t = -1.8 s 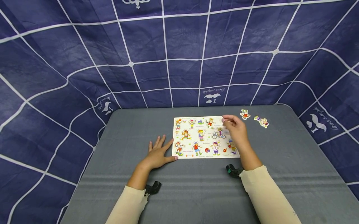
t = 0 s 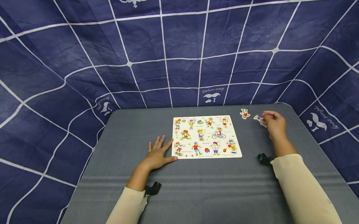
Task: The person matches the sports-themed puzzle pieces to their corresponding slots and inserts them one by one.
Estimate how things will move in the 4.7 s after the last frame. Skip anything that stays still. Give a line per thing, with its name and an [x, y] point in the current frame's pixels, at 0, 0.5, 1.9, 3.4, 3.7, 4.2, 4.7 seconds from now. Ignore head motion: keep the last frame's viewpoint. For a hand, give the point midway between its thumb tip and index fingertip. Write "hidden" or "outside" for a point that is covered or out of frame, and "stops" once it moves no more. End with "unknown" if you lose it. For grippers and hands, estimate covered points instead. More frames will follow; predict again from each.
puzzle piece of child in purple and white: [261, 121] [261, 121] [261, 119] [255, 119] [250, 120] [240, 127] [227, 136]
right hand: [265, 113] [262, 118] [263, 120] [255, 118] [251, 120] [240, 127] [228, 137]

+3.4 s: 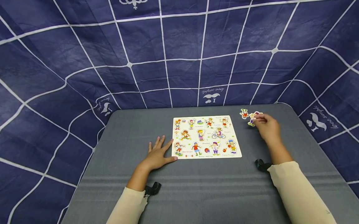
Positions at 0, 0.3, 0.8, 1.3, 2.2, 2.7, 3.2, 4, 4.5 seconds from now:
puzzle piece of child in purple and white: [254, 119] [250, 120] [239, 127] [227, 136] [216, 147] stops
right hand: [255, 118] [250, 120] [240, 127] [227, 137] [216, 147] [215, 149] [215, 148] [214, 148] [214, 144]

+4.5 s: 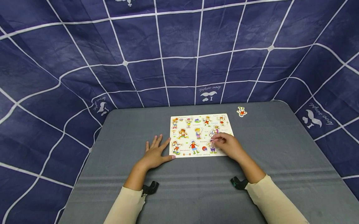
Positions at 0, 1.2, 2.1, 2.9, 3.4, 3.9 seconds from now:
right hand: [212, 142] [230, 127] [242, 115] [245, 110] [244, 110] [242, 112]

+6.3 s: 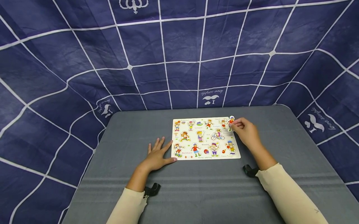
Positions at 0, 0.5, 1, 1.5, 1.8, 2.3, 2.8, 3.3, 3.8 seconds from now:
puzzle piece of child in red shirt: [231, 123] [221, 131] [212, 137] [206, 141] [201, 146] [196, 149] stops
right hand: [232, 125] [221, 133] [212, 140] [206, 144] [200, 148] [194, 151] stops

